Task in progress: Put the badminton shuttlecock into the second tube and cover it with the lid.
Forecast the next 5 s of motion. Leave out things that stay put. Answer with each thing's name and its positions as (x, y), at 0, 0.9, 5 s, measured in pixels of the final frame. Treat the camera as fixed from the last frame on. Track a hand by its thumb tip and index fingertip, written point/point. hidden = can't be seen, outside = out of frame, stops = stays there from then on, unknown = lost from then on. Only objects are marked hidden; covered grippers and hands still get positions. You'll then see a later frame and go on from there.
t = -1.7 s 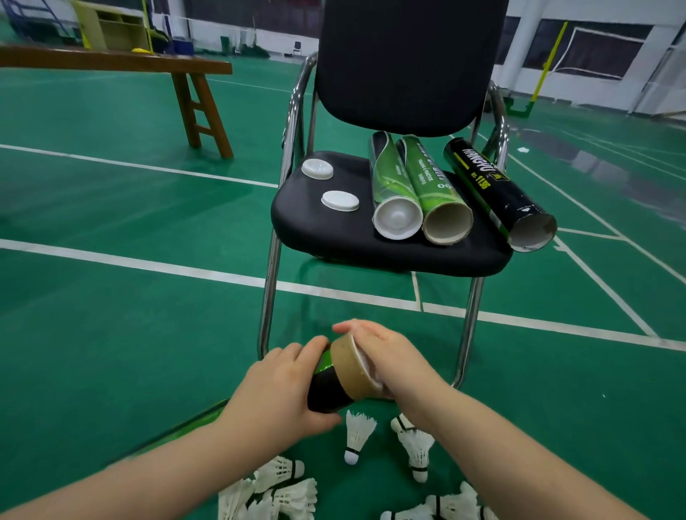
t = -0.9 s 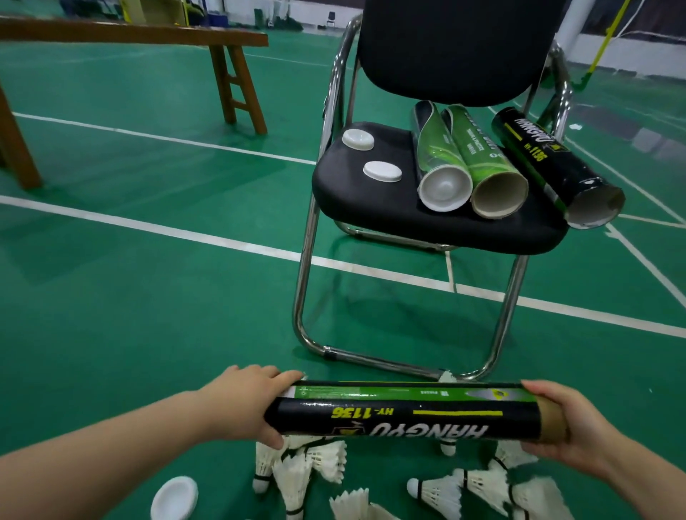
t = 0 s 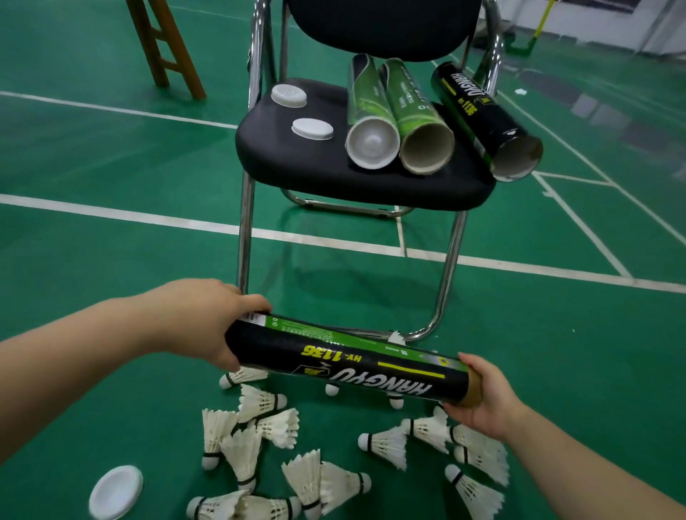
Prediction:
black Hangyu tube with taped end: (352, 360) (317, 365) (270, 336)
white plastic lid: (116, 491) (116, 491) (245, 400)
left hand: (248, 361)/(282, 306) (348, 342)/(360, 269) (312, 292)/(317, 249)
right hand: (450, 357)/(443, 368) (331, 364)/(321, 321) (252, 390)/(257, 380)

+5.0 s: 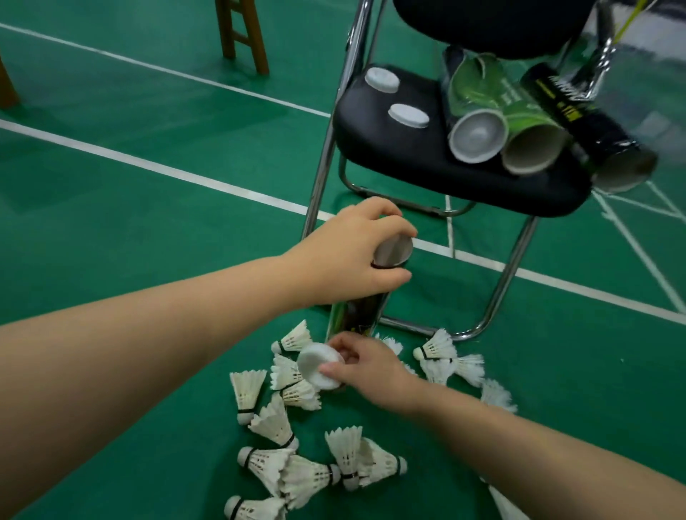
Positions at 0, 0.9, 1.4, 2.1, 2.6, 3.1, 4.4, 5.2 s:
black Hangyu tube with taped end: (362, 309) (381, 317) (372, 318) (340, 301) (315, 266) (394, 234) (594, 85) (521, 106)
white plastic lid: (319, 366) (428, 232) (414, 233) (349, 208) (236, 154) hidden hidden hidden
green capped tube: (469, 103) (469, 103) (469, 103) (469, 103) (469, 103) (469, 103) (485, 89) (473, 86)
left hand: (413, 274)/(416, 234) (449, 266)/(429, 194) (432, 264)/(417, 209) (361, 226)/(364, 179) (261, 161)/(256, 140) (446, 8)/outside (570, 65)/(569, 108) (545, 86)/(505, 121)
right hand: (324, 358)/(329, 349) (427, 239)/(417, 228) (402, 251)/(393, 242) (392, 311)/(401, 289) (390, 335)/(382, 338) (410, 373)/(407, 350) (638, 133)/(591, 188) (574, 117)/(529, 168)

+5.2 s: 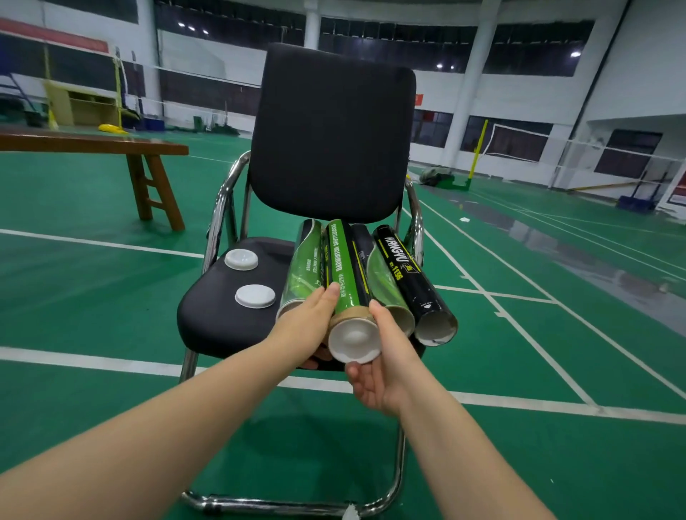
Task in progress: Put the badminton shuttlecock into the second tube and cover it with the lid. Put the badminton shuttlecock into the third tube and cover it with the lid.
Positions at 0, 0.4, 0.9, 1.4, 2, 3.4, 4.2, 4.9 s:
black Hangyu tube with taped end: (346, 279) (337, 280) (342, 283) (343, 281) (349, 342) stops
green and black tube: (378, 277) (378, 277) (378, 277) (392, 289) (401, 329) (97, 452) outside outside
green capped tube: (303, 268) (304, 286) stops
left hand: (336, 280)/(331, 296) (332, 334)/(334, 292) (332, 342)/(340, 286) (358, 377)/(355, 291) (423, 466)/(428, 331) outside/(369, 412) outside/(228, 503) outside
right hand: (366, 302)/(342, 349) (373, 318)/(362, 338) (388, 296)/(416, 333) (421, 325)/(436, 344) (443, 383)/(466, 421) (390, 451)/(381, 482) outside outside

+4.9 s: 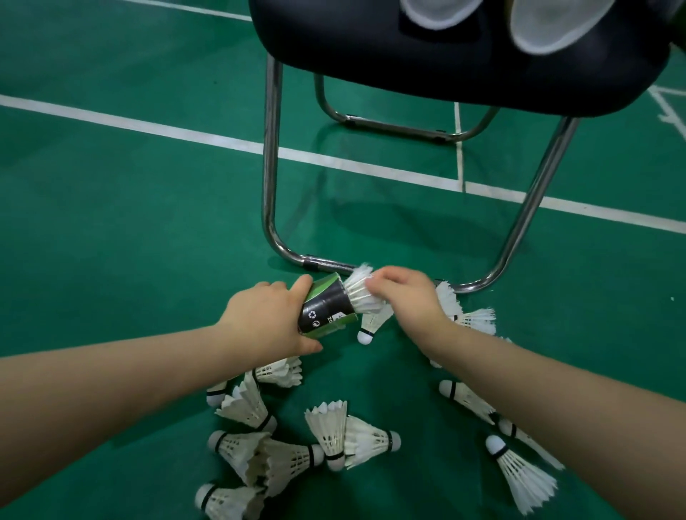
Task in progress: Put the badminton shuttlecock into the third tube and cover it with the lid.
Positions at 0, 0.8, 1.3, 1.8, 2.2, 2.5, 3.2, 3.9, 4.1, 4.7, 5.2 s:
green and black tube: (230, 348) (217, 364) (219, 374) (256, 378) (259, 377) (250, 384) (257, 395) (264, 397) (285, 399) (337, 387) (337, 396)
white shuttlecock: (447, 300) (447, 300) (447, 300) (447, 300) (437, 300) (397, 292) hidden hidden hidden hidden hidden
white shuttlecock: (435, 343) (435, 343) (435, 343) (435, 343) (435, 343) (435, 343) (424, 342) (405, 309) hidden hidden hidden
white shuttlecock: (477, 321) (477, 321) (477, 321) (477, 321) (477, 321) (477, 321) (477, 321) (477, 321) (477, 321) (472, 326) (475, 306)
left hand: (326, 338)/(307, 282) (320, 343)/(299, 286) (321, 347)/(299, 296) (360, 348)/(336, 293) (363, 350)/(341, 297) (355, 344)/(330, 296) (366, 362)/(342, 307) (375, 361)/(349, 309) (397, 368)/(372, 311) (441, 363)/(416, 310) (434, 360)/(407, 313)
right hand: (364, 277)/(365, 291) (374, 310)/(377, 309) (322, 279)/(312, 305) (427, 266)/(420, 275) (450, 291)/(450, 300) (408, 280)/(404, 288) (421, 328)/(416, 313) (396, 302)/(400, 312) (393, 281)/(386, 321) (488, 313)/(505, 335) (490, 289)/(490, 297)

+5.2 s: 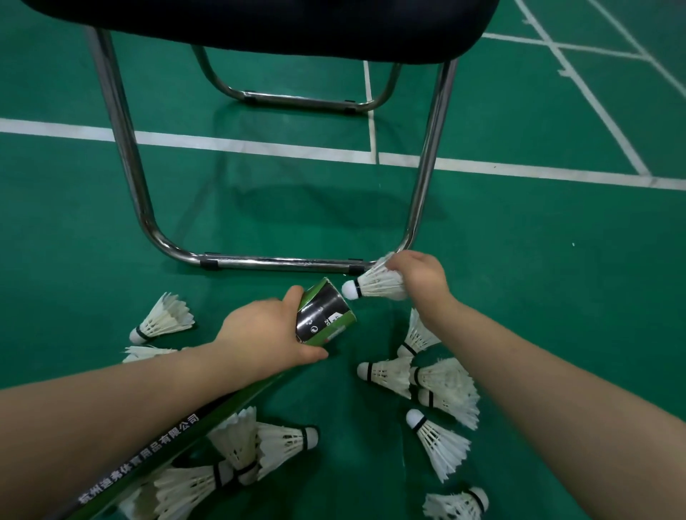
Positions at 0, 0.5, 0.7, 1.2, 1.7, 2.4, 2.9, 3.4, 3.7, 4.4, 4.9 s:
green and black tube: (220, 407) (225, 413) (236, 418) (244, 420) (237, 424) (244, 432) (232, 436) (242, 437) (243, 437) (266, 451) (320, 458)
white shuttlecock: (418, 335) (418, 335) (418, 335) (414, 332) (386, 302) hidden hidden hidden hidden hidden hidden
white shuttlecock: (387, 374) (387, 374) (387, 374) (387, 374) (387, 374) (387, 374) (362, 369) hidden hidden hidden hidden
white shuttlecock: (442, 377) (442, 377) (442, 377) (442, 377) (442, 377) (442, 377) (442, 377) (436, 358) (417, 318) hidden hidden
left hand: (329, 347)/(301, 301) (355, 354)/(327, 287) (362, 364)/(337, 301) (364, 371)/(341, 305) (363, 374)/(336, 311) (374, 381)/(348, 310) (355, 382)/(329, 318) (360, 386)/(336, 325) (363, 389)/(338, 325) (402, 406)/(378, 331) (416, 446)/(388, 373)
right hand: (384, 262)/(382, 271) (334, 284)/(326, 321) (344, 284)/(340, 321) (419, 319)/(433, 324) (394, 299)/(400, 312) (415, 317)/(419, 342) (362, 359)/(356, 365) (436, 337)/(442, 353) (419, 299)/(411, 301) (417, 297)/(406, 338) (456, 377)/(463, 391)

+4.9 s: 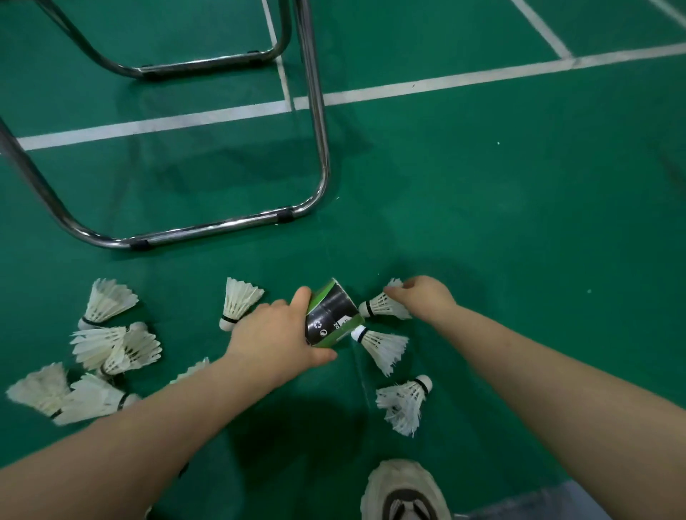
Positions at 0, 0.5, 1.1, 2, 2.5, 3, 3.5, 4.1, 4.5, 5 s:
green and black tube: (252, 375) (265, 406) (240, 418) (261, 418) (245, 431) (247, 450) (250, 450) (218, 462) (64, 482) outside
white shuttlecock: (387, 303) (373, 315) hidden hidden hidden hidden hidden hidden hidden hidden
white shuttlecock: (381, 347) (381, 347) (381, 347) (383, 325) hidden hidden hidden hidden hidden hidden
frayed white shuttlecock: (404, 402) (404, 402) (404, 402) (404, 402) (404, 402) (404, 402) (393, 375) (336, 336) hidden hidden
left hand: (340, 346)/(309, 292) (354, 371)/(316, 327) (363, 374)/(325, 315) (359, 385)/(321, 335) (372, 393)/(335, 330) (358, 412)/(323, 353) (350, 410)/(312, 357) (327, 404)/(282, 347) (219, 415)/(176, 339) (30, 455)/outside
right hand: (387, 286)/(401, 298) (370, 308)/(371, 328) (390, 294)/(384, 324) (374, 326)/(368, 331) (344, 357)/(338, 380) (367, 371)/(387, 368) (418, 361)/(405, 356) (334, 317)/(343, 309) (177, 382)/(175, 386) outside

